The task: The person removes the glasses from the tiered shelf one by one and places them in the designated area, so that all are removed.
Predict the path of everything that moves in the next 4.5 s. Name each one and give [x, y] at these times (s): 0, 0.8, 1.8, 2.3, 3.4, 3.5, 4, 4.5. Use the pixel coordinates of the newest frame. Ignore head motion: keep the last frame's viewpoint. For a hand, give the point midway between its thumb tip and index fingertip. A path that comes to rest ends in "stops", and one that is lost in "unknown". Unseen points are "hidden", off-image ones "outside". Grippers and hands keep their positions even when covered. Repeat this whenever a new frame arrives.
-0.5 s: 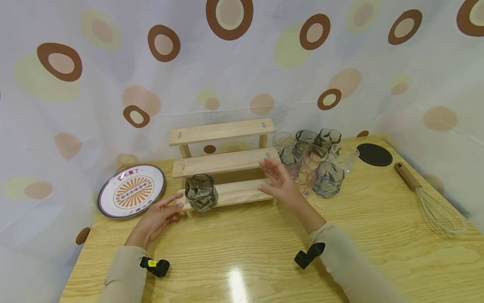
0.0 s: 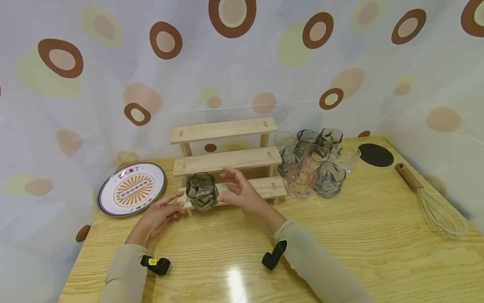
smoky gray faceted glass: [202, 191] [200, 191] [252, 177] [312, 158] [367, 175] [366, 175] [360, 176] [358, 176]
right hand: [227, 180] [206, 186] [257, 171] [316, 151] [369, 169] [367, 170] [361, 170] [359, 170]

